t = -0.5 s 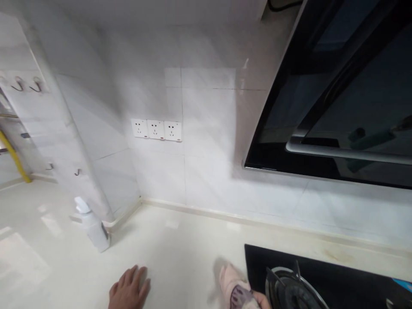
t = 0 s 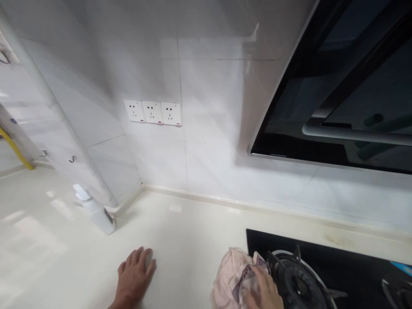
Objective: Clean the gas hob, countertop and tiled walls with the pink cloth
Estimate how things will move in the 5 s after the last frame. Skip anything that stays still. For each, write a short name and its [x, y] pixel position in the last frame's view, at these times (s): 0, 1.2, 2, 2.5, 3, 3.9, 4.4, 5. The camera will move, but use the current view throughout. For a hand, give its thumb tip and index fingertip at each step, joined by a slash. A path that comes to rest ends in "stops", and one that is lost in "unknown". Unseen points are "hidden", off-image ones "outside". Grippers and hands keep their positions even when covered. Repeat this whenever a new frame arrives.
pink cloth: [237, 280] [242, 230] [284, 234] [278, 227] [220, 225] [229, 229] [231, 231] [234, 231]
left hand: [149, 260]/[148, 251] [150, 261]/[149, 251] [149, 260]/[148, 251] [151, 261]/[148, 252] [151, 260]/[149, 251] [152, 261]/[150, 252] [152, 262]/[151, 253] [233, 245]/[236, 228]
right hand: [248, 288]/[249, 266] [230, 223]/[234, 217] [283, 223]/[284, 219] [274, 220]/[285, 220] [217, 228]/[219, 218] [243, 237]/[244, 230] [241, 250]/[245, 238] [248, 253]/[251, 245]

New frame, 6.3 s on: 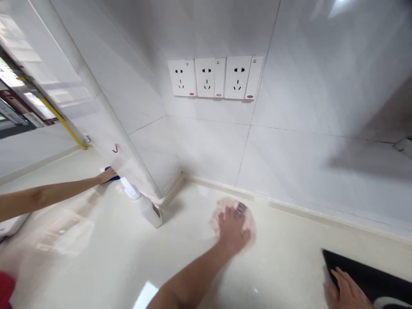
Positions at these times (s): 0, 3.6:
left hand: [248, 234]/[243, 218] [166, 267]/[163, 251]

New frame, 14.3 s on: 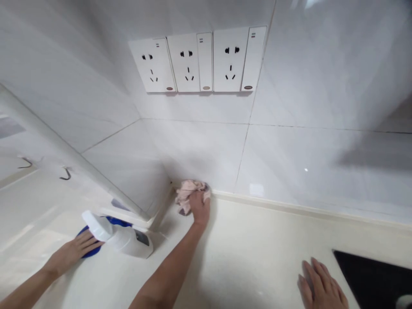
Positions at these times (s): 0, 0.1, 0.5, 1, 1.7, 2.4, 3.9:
pink cloth: hidden hidden [273, 207] [203, 192] [261, 203] [296, 215] hidden
right hand: [302, 283]/[304, 264] [302, 283]/[303, 264] [302, 282]/[304, 264] [300, 277]/[300, 262] [299, 272]/[298, 257] [301, 274]/[300, 259] [301, 275]/[301, 261]

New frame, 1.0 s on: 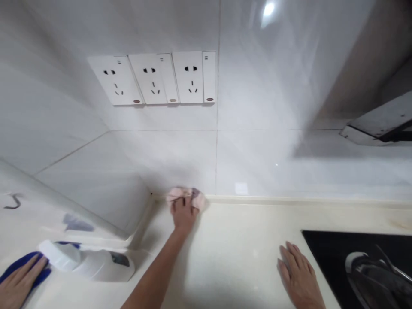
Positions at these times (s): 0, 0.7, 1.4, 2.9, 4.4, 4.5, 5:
pink cloth: [185, 200] [242, 201] [269, 206] hidden [259, 247] [267, 253] [269, 251]
left hand: [193, 208]/[191, 196] [258, 211]/[259, 203] [256, 211]/[262, 205] unknown
right hand: [280, 262]/[280, 248] [279, 257]/[277, 244] [280, 259]/[279, 246] [281, 260]/[280, 247] [286, 260]/[280, 243] [288, 261]/[284, 241] [301, 265]/[291, 247]

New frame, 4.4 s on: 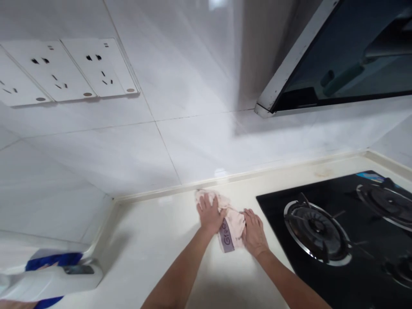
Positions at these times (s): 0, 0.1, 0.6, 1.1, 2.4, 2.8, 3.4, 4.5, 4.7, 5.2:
pink cloth: [224, 221] [231, 224] [230, 222] [234, 197] [285, 172] [281, 177] [276, 183] [287, 250] [298, 276] outside
left hand: [222, 210]/[214, 197] [228, 215]/[222, 199] [167, 255]/[164, 238] stops
right hand: [245, 225]/[241, 213] [247, 225]/[243, 211] [253, 226]/[246, 214] [234, 199]/[229, 189] [300, 167]/[296, 158] unknown

